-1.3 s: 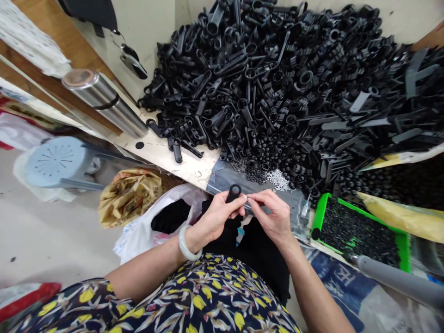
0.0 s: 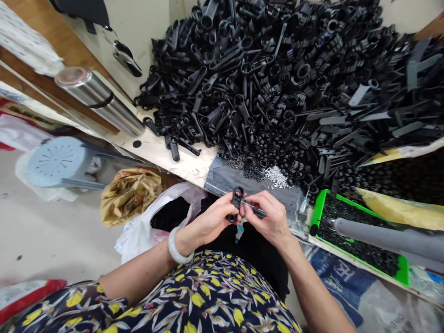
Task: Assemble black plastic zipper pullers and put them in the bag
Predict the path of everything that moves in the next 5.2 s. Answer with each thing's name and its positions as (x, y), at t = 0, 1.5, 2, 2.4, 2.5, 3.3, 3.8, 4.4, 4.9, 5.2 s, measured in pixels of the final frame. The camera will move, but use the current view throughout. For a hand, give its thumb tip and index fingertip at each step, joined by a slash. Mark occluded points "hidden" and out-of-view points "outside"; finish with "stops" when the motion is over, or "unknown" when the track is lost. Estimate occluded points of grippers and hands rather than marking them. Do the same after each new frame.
black plastic ring-ended puller body: (236, 203) (239, 200) (241, 199) (239, 200) (239, 200) (245, 202) (247, 200) (249, 202) (249, 201) (247, 198)
flat black plastic lever piece: hidden hidden hidden hidden hidden (319, 157) (258, 205) (250, 209) (249, 207) hidden
left hand: (242, 214)/(243, 206) (246, 213)/(247, 205) (240, 216)/(245, 199) (245, 216)/(248, 199) (245, 216)/(248, 198) (254, 202)/(255, 199) (251, 196)/(257, 194) (253, 200)/(256, 196) (252, 197)/(259, 197) (254, 200)/(254, 199)
right hand: (249, 205)/(245, 202) (246, 205)/(244, 203) (247, 202)/(247, 210) (244, 216)/(233, 208) (242, 218)/(231, 207) (315, 161)/(327, 153) (273, 211)/(262, 201) (258, 218)/(255, 210) (256, 219)/(252, 209) (252, 224)/(242, 209)

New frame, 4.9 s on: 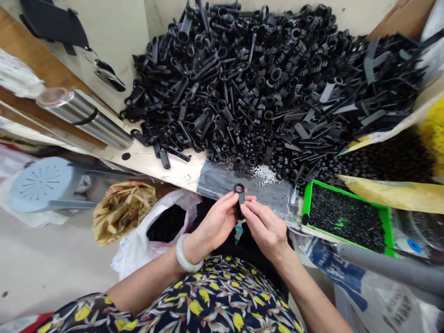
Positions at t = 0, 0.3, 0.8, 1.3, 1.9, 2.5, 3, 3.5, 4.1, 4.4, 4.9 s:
left hand: (242, 194)/(249, 194) (244, 197)/(246, 196) (241, 198)/(244, 196) (243, 210)/(244, 187) (243, 217)/(241, 183) (241, 213)/(230, 181) (243, 209)/(239, 199) (240, 210)/(234, 196) (241, 209)/(227, 179) (242, 208)/(228, 177) (243, 221)/(248, 191)
right hand: (249, 215)/(242, 205) (245, 220)/(233, 207) (241, 223)/(234, 211) (243, 207)/(241, 203) (238, 211)/(233, 203) (239, 211)/(236, 204) (241, 207)/(238, 202) (240, 206)/(235, 202) (238, 204)/(234, 199) (240, 204)/(234, 197) (236, 213)/(232, 211)

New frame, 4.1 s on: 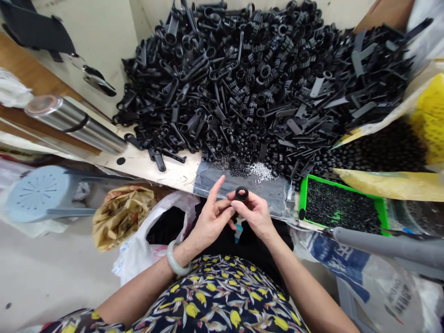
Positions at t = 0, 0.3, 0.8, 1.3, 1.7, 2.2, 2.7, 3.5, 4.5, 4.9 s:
black plastic ring-ended puller body: (241, 196) (242, 195) (238, 204) (237, 202) (240, 195) (234, 189) (228, 194) (227, 187) (241, 186) (239, 186)
left hand: (236, 207)/(222, 178) (238, 206)/(222, 176) (239, 218)/(242, 189) (243, 212)/(247, 198) (230, 202)/(234, 194) (237, 201)/(237, 203) (231, 212)/(232, 207) (211, 188)/(215, 174) (241, 190)/(244, 184) (242, 190)/(244, 187)
right hand: (233, 202)/(230, 197) (235, 203)/(230, 196) (231, 211)/(228, 209) (230, 209)/(229, 210) (236, 195)/(232, 194) (228, 193)/(223, 191) (222, 202)/(213, 197) (241, 189)/(238, 185) (258, 142)/(257, 141) (254, 169)/(253, 163)

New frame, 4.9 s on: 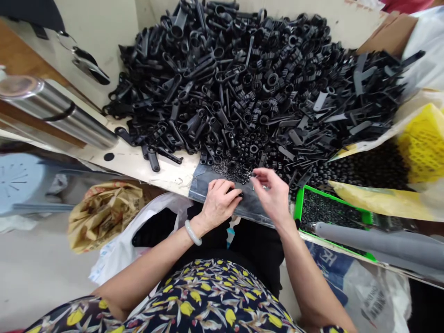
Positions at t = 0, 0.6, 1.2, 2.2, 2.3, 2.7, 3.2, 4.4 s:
gray electric screwdriver: (382, 246) (382, 246) (382, 246) (382, 246) (382, 246) (382, 246) (408, 262) (285, 189)
right hand: (254, 177)/(253, 170) (246, 196)/(240, 192) (243, 198)/(236, 190) (248, 193)/(245, 195) (247, 194)/(244, 194) (261, 231)/(254, 223) (340, 230)/(345, 218) (256, 181)/(262, 179)

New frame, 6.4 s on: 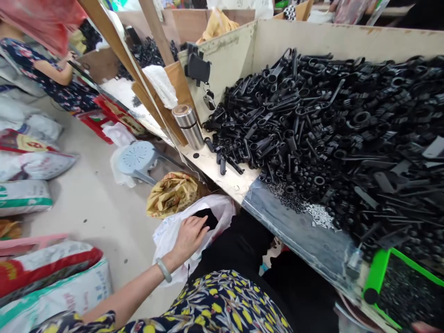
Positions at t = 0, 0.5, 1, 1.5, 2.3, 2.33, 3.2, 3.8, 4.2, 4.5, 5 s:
black plastic ring-ended puller body: (223, 166) (222, 161) (251, 216) (268, 231) (279, 212) (281, 210) (275, 196) (274, 194) (274, 206) (273, 209) (273, 213)
left hand: (209, 224)/(214, 218) (230, 166)/(222, 154) (252, 213)/(262, 205) (276, 235)/(284, 231) (280, 212)/(280, 214) (280, 210)/(281, 211) (274, 198)/(277, 195) (282, 197)/(280, 199) (296, 210)/(288, 215) (296, 214)/(288, 220) (294, 218)/(283, 223)

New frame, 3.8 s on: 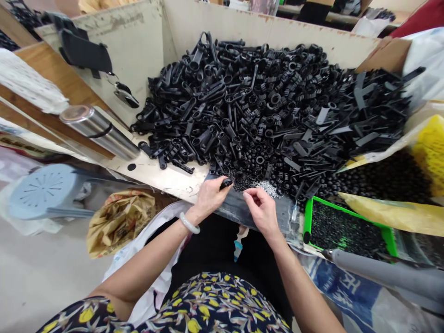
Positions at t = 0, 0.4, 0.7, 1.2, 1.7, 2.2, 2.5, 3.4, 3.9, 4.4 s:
black plastic ring-ended puller body: (225, 183) (223, 196) (223, 200) (223, 203) (225, 208) (228, 210) (229, 220) (233, 219) (235, 215) (235, 215)
left hand: (232, 184)/(232, 187) (240, 194)/(237, 201) (241, 197)/(238, 205) (239, 202)/(233, 209) (242, 205)/(235, 214) (244, 206)/(240, 213) (239, 230)/(239, 214) (239, 235)/(242, 220) stops
right hand: (246, 194)/(244, 196) (244, 197)/(242, 198) (243, 200)/(241, 201) (243, 208)/(238, 204) (243, 210)/(239, 205) (246, 208)/(243, 203) (246, 214)/(242, 211) (242, 222)/(237, 218) stops

